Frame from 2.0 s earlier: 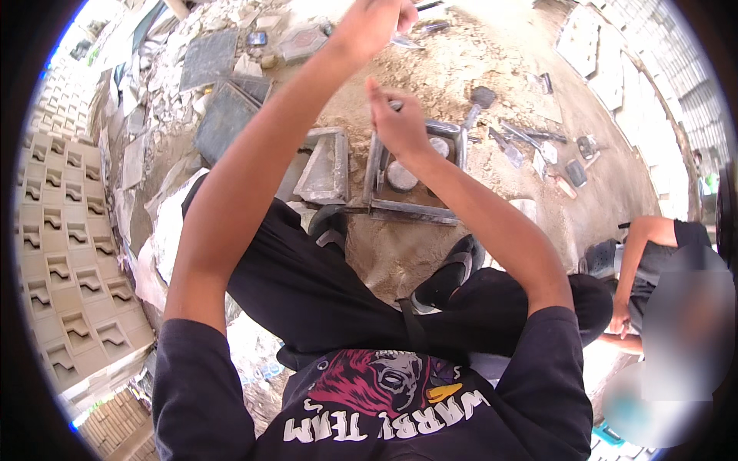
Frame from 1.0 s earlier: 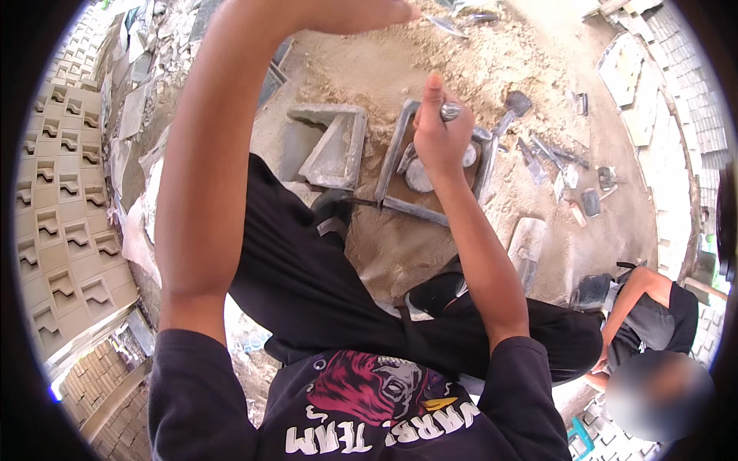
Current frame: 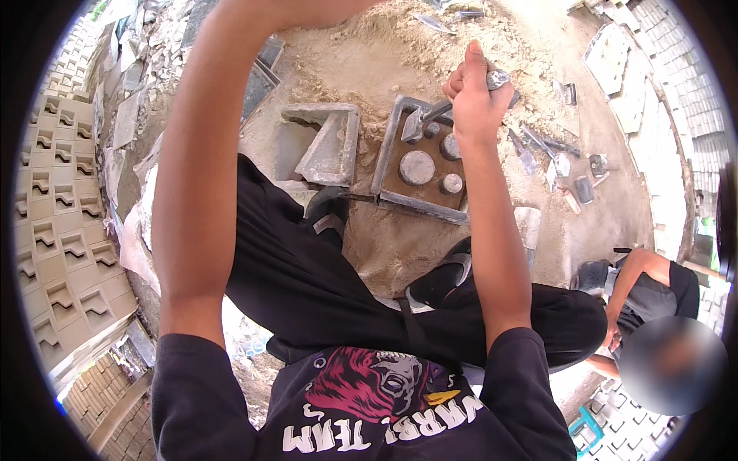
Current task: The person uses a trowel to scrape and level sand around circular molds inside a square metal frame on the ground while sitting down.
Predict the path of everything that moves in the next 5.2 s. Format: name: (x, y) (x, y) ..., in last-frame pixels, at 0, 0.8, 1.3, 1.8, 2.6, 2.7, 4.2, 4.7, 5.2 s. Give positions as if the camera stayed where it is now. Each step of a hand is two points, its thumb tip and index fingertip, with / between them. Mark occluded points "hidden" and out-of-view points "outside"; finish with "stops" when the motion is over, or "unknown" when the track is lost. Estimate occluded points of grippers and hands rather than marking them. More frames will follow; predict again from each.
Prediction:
metal tamping hammer with a square head: (439, 111) (431, 99) (442, 103) (453, 99) (486, 110) (490, 111) (488, 147) (472, 139) (457, 120)
left hand: outside (394, 16)/(361, 8) (409, 27)/(374, 17) (415, 37)/(381, 23) (414, 53)/(384, 39) (416, 55)/(386, 41) (472, 91)/(443, 73) (464, 88)/(432, 70) (457, 83)/(429, 64)
right hand: (468, 46)/(466, 88) (448, 43)/(441, 77) (464, 48)/(448, 80) (470, 64)/(462, 87) (511, 63)/(496, 89) (515, 69)/(498, 95) (507, 101)/(494, 124) (484, 91)/(486, 97) (459, 84)/(475, 89)

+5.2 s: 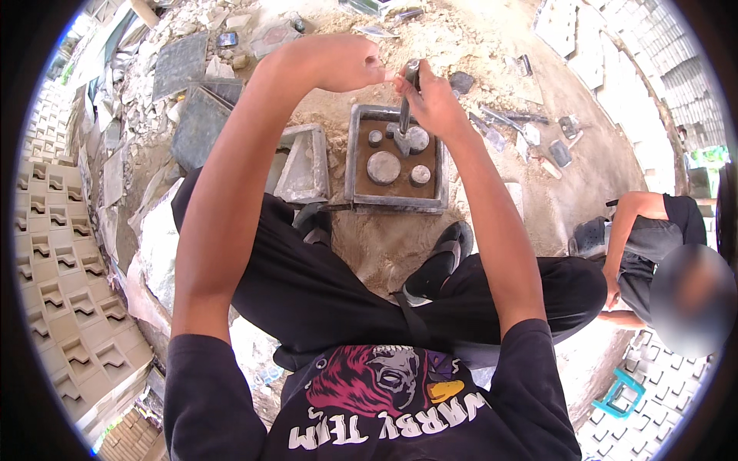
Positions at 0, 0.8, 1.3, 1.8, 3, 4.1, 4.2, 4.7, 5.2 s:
metal tamping hammer with a square head: (405, 113) (437, 94) (504, 95) (487, 131) (455, 165) (465, 176) stops
dark flat-bladed trowel: (460, 85) (460, 85) (460, 85) (460, 85) (460, 85) (483, 78) (493, 87) (457, 84) (464, 87)
left hand: (388, 78)/(362, 69) (371, 75)/(346, 70) (408, 108)/(408, 78) (413, 141)/(421, 112) (376, 124)/(362, 104) unknown
right hand: (397, 80)/(415, 80) (432, 57)/(451, 55) (512, 47)/(499, 55) (474, 107)/(476, 123) (450, 165)/(456, 160) (474, 103)/(482, 108) (480, 108)/(487, 114) (451, 109)/(456, 117) (455, 106)/(454, 114)

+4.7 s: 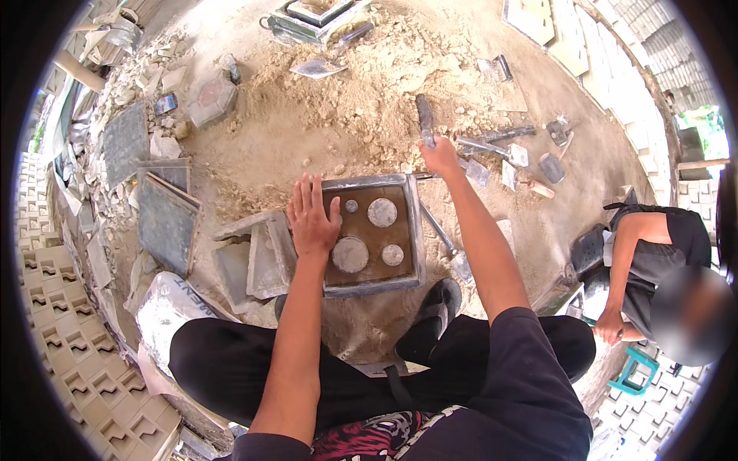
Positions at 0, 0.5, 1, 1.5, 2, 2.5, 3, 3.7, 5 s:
dark flat-bladed trowel: (426, 121) (434, 130) (440, 213) (433, 263) (450, 199) (464, 133) (426, 119) (436, 196) (463, 240)
left hand: (336, 199)/(316, 176) (336, 199)/(317, 175) (349, 182)/(332, 163) (426, 213)/(416, 187) (386, 181)/(373, 158) (376, 185)/(361, 161) (383, 187)/(366, 165) (378, 171)/(368, 152) (391, 178)/(393, 164)
right hand: (423, 144)/(430, 151) (427, 144)/(427, 153) (436, 228)/(434, 239) (421, 281)/(435, 271) (448, 230)/(461, 222) (455, 148)/(452, 166) (421, 132)/(429, 148) (434, 213)/(428, 227) (472, 253)/(485, 238)

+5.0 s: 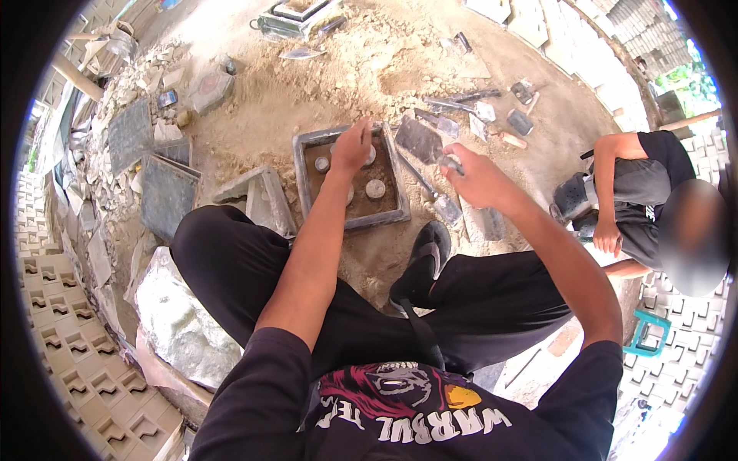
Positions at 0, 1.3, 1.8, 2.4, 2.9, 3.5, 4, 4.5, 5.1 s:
dark flat-bladed trowel: (426, 145) (390, 88) (416, 91) (411, 82) (403, 93) (424, 110) (438, 136) (404, 131) (419, 95)
long-handled metal scraper: (439, 122) (439, 122) (439, 122) (439, 122) (439, 122) (439, 122) (439, 122) (439, 122) (435, 92)
left hand: (366, 130)/(367, 121) (342, 145)/(326, 128) (343, 143)/(328, 127) unknown
right hand: (441, 167)/(452, 160) (391, 99)/(400, 113) (415, 101)/(426, 110) (407, 109)/(418, 109) (412, 118)/(422, 115) (423, 139)/(434, 137) (440, 160)/(448, 166) (411, 131)/(417, 151) (418, 105)/(424, 117)

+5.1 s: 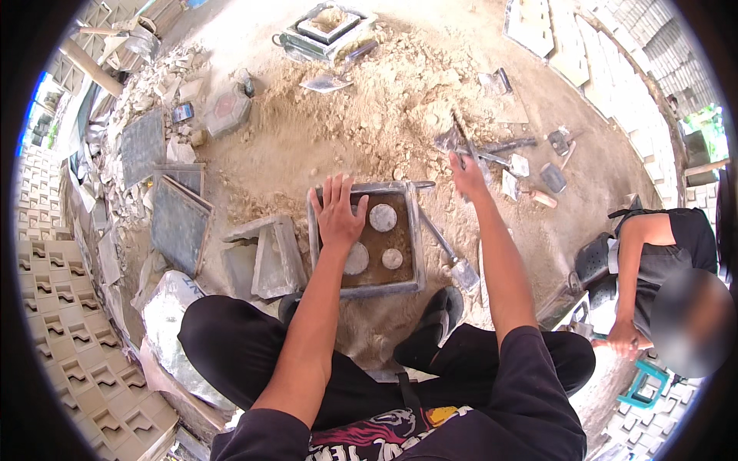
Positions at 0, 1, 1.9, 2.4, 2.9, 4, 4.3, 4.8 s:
dark flat-bladed trowel: (451, 144) (439, 160) (435, 112) (426, 90) (429, 92) (468, 79) (481, 85) (440, 103)
right hand: (448, 156)/(453, 167) (444, 191)/(456, 192) (434, 144)/(446, 148) (423, 130)/(435, 134) (429, 120)/(441, 128) (442, 97)/(448, 110) (456, 95)/(454, 110) (429, 115)/(429, 136)

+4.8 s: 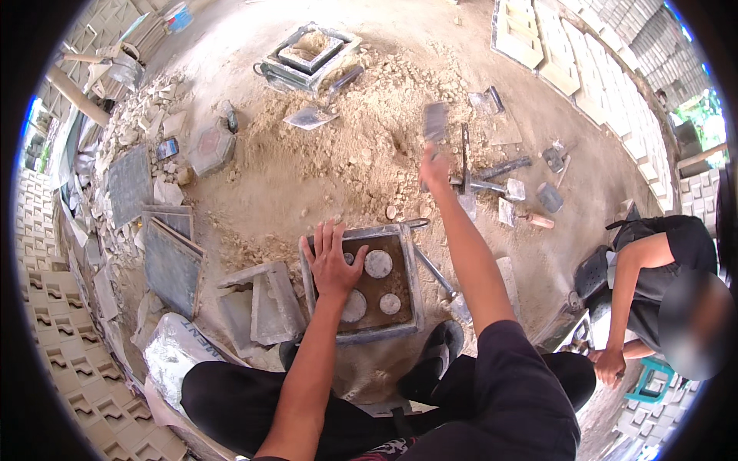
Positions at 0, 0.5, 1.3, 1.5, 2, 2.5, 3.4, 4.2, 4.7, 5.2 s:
dark flat-bladed trowel: (435, 128) (436, 137) (415, 145) (427, 124) (430, 132) (419, 148) (432, 164) (373, 220) (406, 209) (459, 145)
right hand: (423, 142)/(424, 163) (419, 157)/(421, 175) (420, 164)/(434, 165) (419, 161)/(430, 167) (425, 166)/(436, 172) (426, 165)/(433, 187) (440, 170)/(432, 194) (388, 243)/(415, 240) (445, 222)/(450, 202) (453, 164)/(461, 185)

